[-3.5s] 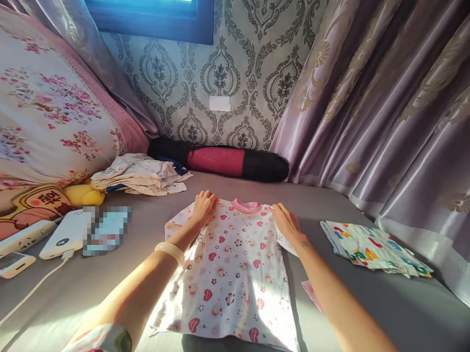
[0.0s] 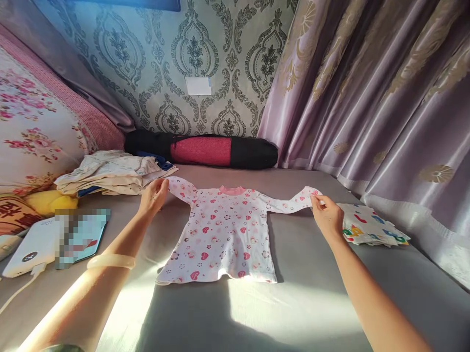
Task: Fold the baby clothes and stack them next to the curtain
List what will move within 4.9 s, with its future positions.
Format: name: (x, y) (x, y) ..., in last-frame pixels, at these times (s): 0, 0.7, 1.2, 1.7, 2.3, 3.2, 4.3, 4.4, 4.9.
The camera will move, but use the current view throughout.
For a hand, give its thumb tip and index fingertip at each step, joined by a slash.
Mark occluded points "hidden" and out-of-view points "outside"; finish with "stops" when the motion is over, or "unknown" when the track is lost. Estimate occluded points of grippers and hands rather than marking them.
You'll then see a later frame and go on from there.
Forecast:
left hand: (167, 184)/(169, 183) (164, 204)/(165, 196) (182, 235)/(173, 243) (180, 250)/(165, 257) (225, 233)/(229, 227) (221, 199)/(217, 191) (220, 200)/(216, 191) (221, 200)/(216, 191) (223, 199)/(225, 196)
right hand: (312, 197)/(312, 198) (315, 216)/(314, 206) (271, 246)/(283, 261) (271, 265)/(282, 274) (244, 235)/(239, 224) (244, 202)/(248, 194) (318, 205)/(319, 199) (316, 207)/(320, 201) (312, 209)/(316, 206)

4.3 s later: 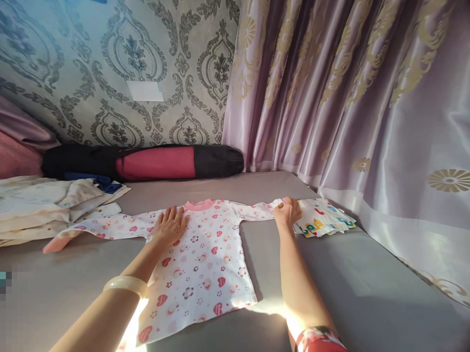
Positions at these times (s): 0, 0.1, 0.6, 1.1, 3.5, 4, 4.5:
left hand: (186, 219)/(181, 209) (186, 218)/(181, 208) (189, 218)/(191, 212) (229, 215)/(234, 212) (168, 220)/(176, 213) (171, 214)/(176, 208) (168, 210)/(176, 206)

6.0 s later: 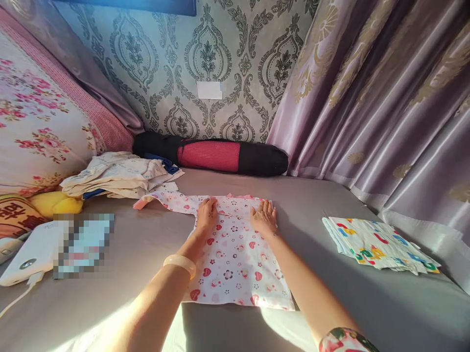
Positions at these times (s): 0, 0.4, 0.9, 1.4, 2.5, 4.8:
left hand: (213, 206)/(218, 202) (216, 204)/(218, 198) (231, 212)/(230, 203) (228, 208)/(225, 198) (223, 222)/(218, 208) (156, 185)/(153, 185)
right hand: (254, 208)/(264, 202) (258, 206)/(268, 200) (241, 210)/(240, 199) (246, 208)/(250, 197) (228, 211)/(230, 201) (203, 207)/(207, 198)

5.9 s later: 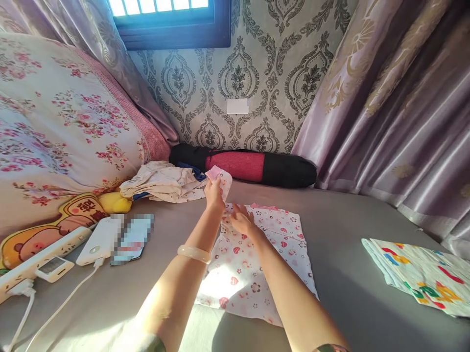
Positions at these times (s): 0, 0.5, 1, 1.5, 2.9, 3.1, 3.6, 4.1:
left hand: (221, 178)/(220, 177) (252, 207)/(254, 204) (266, 233)/(269, 213) (251, 222)/(254, 208) (258, 220)/(256, 211) (258, 220)/(256, 212) (252, 215)/(246, 207) (250, 213)/(243, 206)
right hand: (232, 214)/(233, 203) (274, 217)/(269, 214) (271, 215)/(267, 217) (280, 222)/(279, 212) (264, 224)/(261, 215) (264, 224)/(261, 215) (272, 221)/(273, 213) (277, 220)/(278, 213)

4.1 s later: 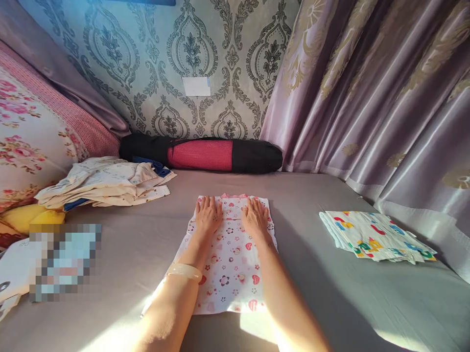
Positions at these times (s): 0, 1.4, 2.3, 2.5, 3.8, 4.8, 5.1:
left hand: (219, 204)/(213, 197) (229, 211)/(226, 202) (217, 205)/(217, 198) (217, 203)/(215, 196) (221, 253)/(224, 232) (215, 299)/(217, 303) (183, 292)/(199, 290)
right hand: (247, 207)/(248, 199) (244, 209)/(246, 201) (226, 207)/(225, 198) (234, 203)/(235, 194) (242, 250)/(238, 232) (255, 304)/(237, 292) (281, 293)/(261, 285)

